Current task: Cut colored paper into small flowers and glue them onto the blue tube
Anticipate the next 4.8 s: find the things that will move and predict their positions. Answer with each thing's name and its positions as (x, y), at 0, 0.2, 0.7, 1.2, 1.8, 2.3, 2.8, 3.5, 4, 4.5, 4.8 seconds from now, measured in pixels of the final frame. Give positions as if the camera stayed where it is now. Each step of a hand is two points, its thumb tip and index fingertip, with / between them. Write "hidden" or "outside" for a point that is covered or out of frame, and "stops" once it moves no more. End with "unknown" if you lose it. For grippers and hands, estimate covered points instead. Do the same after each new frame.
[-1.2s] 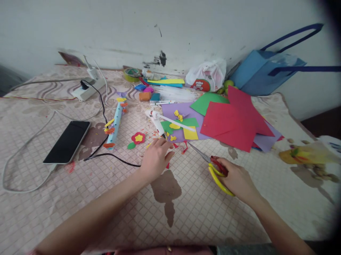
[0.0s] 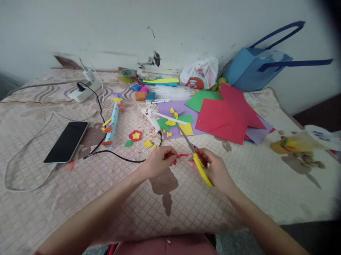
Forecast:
yellow and red handled scissors: (195, 154) (187, 156) (205, 183) (202, 181) (197, 179) (197, 178) (202, 172) (203, 181) (206, 185) stops
small red paper scrap: (181, 156) (178, 163) (175, 155) (172, 154) (171, 155) (172, 155) (171, 157) (169, 158) (168, 160) (169, 160) (171, 161)
left hand: (176, 158)/(178, 160) (177, 164)/(180, 164) (173, 159)/(174, 156) (174, 157)/(173, 154) (174, 156)/(172, 155) (174, 156)/(172, 155) (172, 155)/(171, 153) (170, 156)/(168, 155) (170, 160)/(167, 159) (170, 163)/(173, 157) (171, 165)/(175, 159)
right hand: (190, 164)/(193, 158) (183, 165)/(185, 159) (205, 191)/(210, 195) (201, 191)/(205, 195) (196, 189)/(198, 191) (196, 190)/(200, 191) (198, 184)/(201, 184) (202, 192)/(202, 192) (207, 198)/(206, 199) (210, 199)/(209, 200) (211, 202)/(211, 201)

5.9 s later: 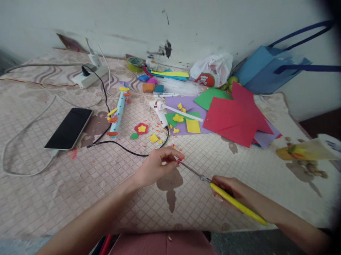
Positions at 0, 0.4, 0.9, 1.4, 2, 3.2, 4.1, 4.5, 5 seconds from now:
yellow and red handled scissors: (212, 184) (211, 184) (211, 182) (211, 182) (212, 183) (198, 163) (199, 161) (199, 161) (193, 162)
small red paper scrap: (180, 161) (180, 161) (179, 161) (178, 163) (170, 156) (183, 168) (184, 169) (184, 169) (184, 174)
left hand: (178, 164)/(185, 160) (178, 163)/(185, 159) (177, 163)/(183, 160) (177, 164)/(184, 160) (169, 149)/(175, 146) (182, 168)/(181, 153) (184, 171)/(183, 173) (184, 169)/(182, 171) (180, 176)/(182, 177)
right hand: (214, 198)/(217, 198) (213, 198)/(218, 197) (212, 198)/(216, 194) (213, 198)/(215, 195) (214, 197)/(215, 194) (188, 171)/(191, 167) (189, 169)/(193, 165) (189, 170)/(192, 166) (188, 173)/(190, 169)

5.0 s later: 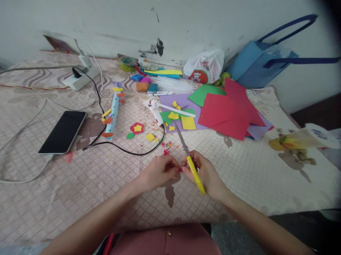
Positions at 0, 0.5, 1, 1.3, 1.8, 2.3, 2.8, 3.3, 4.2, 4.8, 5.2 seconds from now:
yellow and red handled scissors: (189, 158) (188, 159) (191, 156) (191, 156) (191, 155) (190, 155) (191, 154) (206, 179) (206, 183) stops
small red paper scrap: (180, 170) (179, 170) (180, 167) (180, 167) (180, 168) (180, 168) (180, 168) (175, 160) stops
left hand: (176, 172)/(179, 173) (177, 169)/(178, 172) (180, 170)/(178, 170) (181, 168)/(178, 169) (180, 169)/(178, 171) (181, 169)/(178, 169) (181, 168)/(178, 169) (176, 159)/(172, 160) stops
right hand: (184, 169)/(186, 164) (183, 171)/(187, 166) (184, 168)/(187, 163) (183, 168)/(187, 163) (182, 167)/(187, 163) (183, 169)/(186, 163) (183, 166)/(187, 163) (205, 190)/(211, 191) (207, 195)/(208, 195) (209, 195)/(210, 197) (208, 195)/(211, 198)

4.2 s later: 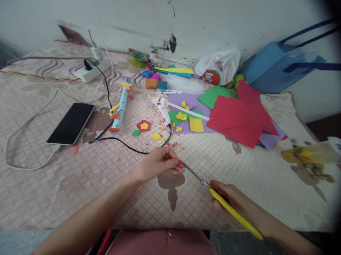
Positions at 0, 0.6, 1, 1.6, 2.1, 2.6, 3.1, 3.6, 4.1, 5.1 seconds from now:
right hand: (211, 203)/(213, 202) (214, 203)/(216, 205) (213, 202)/(217, 206) (210, 205)/(211, 204) (211, 204)/(213, 204) (214, 202)/(217, 206) (209, 205)/(211, 206) (207, 202)/(210, 202) (207, 200)/(211, 203) (207, 197)/(212, 202)

